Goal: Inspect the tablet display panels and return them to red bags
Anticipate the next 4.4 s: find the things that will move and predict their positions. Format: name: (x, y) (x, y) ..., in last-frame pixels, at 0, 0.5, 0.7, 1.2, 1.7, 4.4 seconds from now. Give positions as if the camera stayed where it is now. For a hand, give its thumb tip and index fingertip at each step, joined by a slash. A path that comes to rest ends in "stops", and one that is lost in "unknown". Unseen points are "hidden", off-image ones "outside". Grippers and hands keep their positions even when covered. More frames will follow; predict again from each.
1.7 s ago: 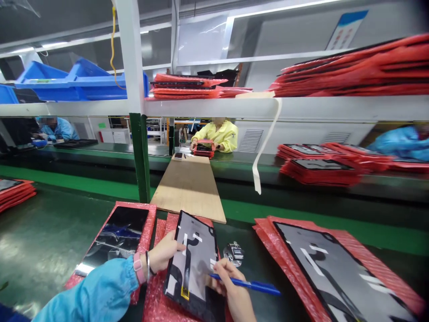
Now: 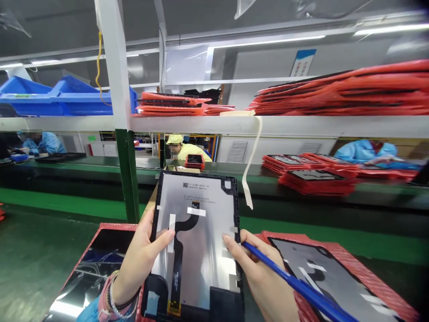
tablet display panel: (196, 249) (197, 244) (192, 233) (206, 247) (192, 244) (177, 220)
blue pen: (296, 284) (288, 280) (272, 276) (215, 284) (230, 278) (256, 287)
left hand: (176, 225)/(171, 201) (178, 226)/(178, 210) (181, 226)/(184, 223) (192, 238)/(195, 218) (178, 223)/(178, 210) (128, 219)/(132, 219)
right hand: (225, 235)/(248, 261) (231, 228)/(231, 242) (236, 234)/(241, 220) (197, 259)/(196, 249) (213, 251)/(212, 239) (212, 267)/(224, 216)

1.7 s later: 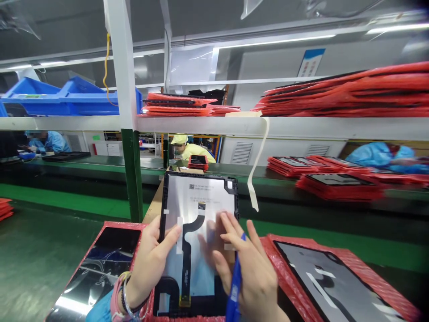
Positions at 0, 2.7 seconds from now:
tablet display panel: (198, 244) (183, 220)
blue pen: (236, 280) (264, 290)
left hand: (184, 223)/(183, 210) (134, 218)/(138, 218)
right hand: (218, 252)/(217, 240) (219, 268)/(230, 217)

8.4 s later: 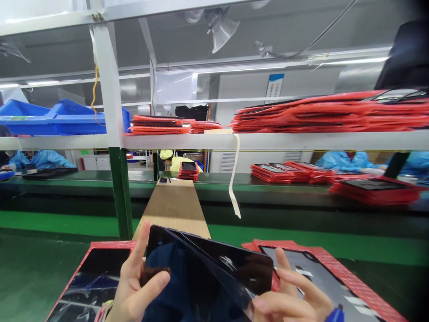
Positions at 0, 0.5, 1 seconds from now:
blue pen: hidden (298, 282) (270, 262)
left hand: (163, 269)/(143, 225) (172, 271)/(143, 227) (178, 292)/(162, 244)

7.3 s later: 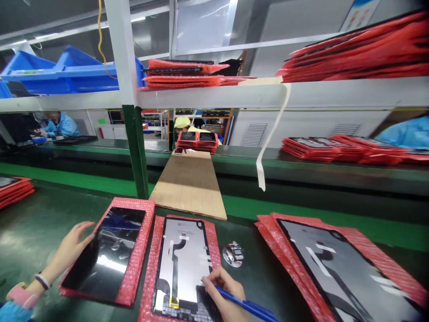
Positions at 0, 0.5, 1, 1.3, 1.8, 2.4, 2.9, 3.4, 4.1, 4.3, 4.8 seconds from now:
tablet display panel: (111, 252) (99, 248) stops
tablet display panel: (182, 270) (182, 270) (182, 270) (187, 263) (203, 223) (200, 219) (205, 224) (201, 225) (177, 252) (174, 248) (186, 198)
blue pen: (241, 302) (229, 294) (238, 283) (237, 282) (306, 275) (341, 272) (333, 275) (298, 244) (239, 270) (236, 272) (280, 276)
red bubble-wrap bag: (114, 254) (99, 243) stops
red bubble-wrap bag: (183, 269) (183, 269) (183, 269) (187, 265) (199, 234) (205, 226) (212, 225) (199, 239) (191, 268) (203, 271) (186, 256)
left hand: (101, 232)/(96, 226) (152, 264)/(152, 248) (167, 249)/(159, 247) (181, 250)/(175, 244) (180, 215)/(172, 182) (175, 203)/(162, 172) (181, 205)/(168, 174) (151, 192)/(146, 180) (166, 220)/(168, 223) (160, 213)/(161, 219) (166, 221)/(172, 211)
right hand: (202, 276)/(210, 291) (200, 277)/(214, 294) (206, 265)/(216, 283) (208, 262)/(212, 278) (270, 230)/(262, 217) (254, 224)/(259, 209) (248, 230)/(247, 211) (227, 214)/(229, 206) (208, 255)/(203, 248) (212, 258)/(210, 249) (252, 245)/(237, 220)

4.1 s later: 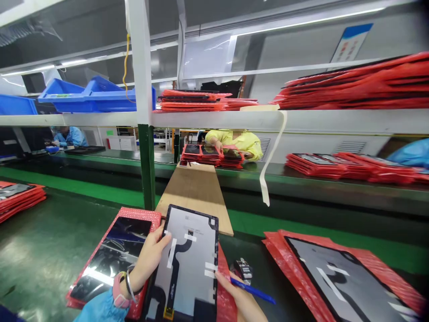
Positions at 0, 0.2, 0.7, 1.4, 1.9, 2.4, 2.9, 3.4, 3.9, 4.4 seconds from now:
tablet display panel: (186, 266) (183, 260) (196, 211) (223, 218) (243, 219) (195, 207) (195, 210) (183, 202) (188, 202) (192, 206)
blue pen: (249, 289) (246, 292) (289, 291) (310, 273) (346, 292) (283, 267) (273, 272) (246, 269) (269, 269) (271, 271)
red bubble-wrap bag: (201, 282) (212, 287) (202, 262) stops
left hand: (176, 232)/(177, 235) (171, 224)/(171, 230) (179, 231)/(184, 222) (236, 276)/(250, 283) (182, 198)/(180, 203) (145, 198)/(146, 199) (142, 201)/(146, 197) (149, 223)/(155, 225) (139, 205)/(142, 205) (137, 199)/(141, 198)
right hand: (217, 270)/(211, 264) (221, 275)/(218, 266) (261, 259)/(245, 235) (267, 244)/(254, 229) (306, 248)/(281, 228) (243, 245)/(243, 210) (232, 275)/(239, 220) (213, 248)/(253, 212) (232, 251)/(246, 210) (242, 268)/(239, 217)

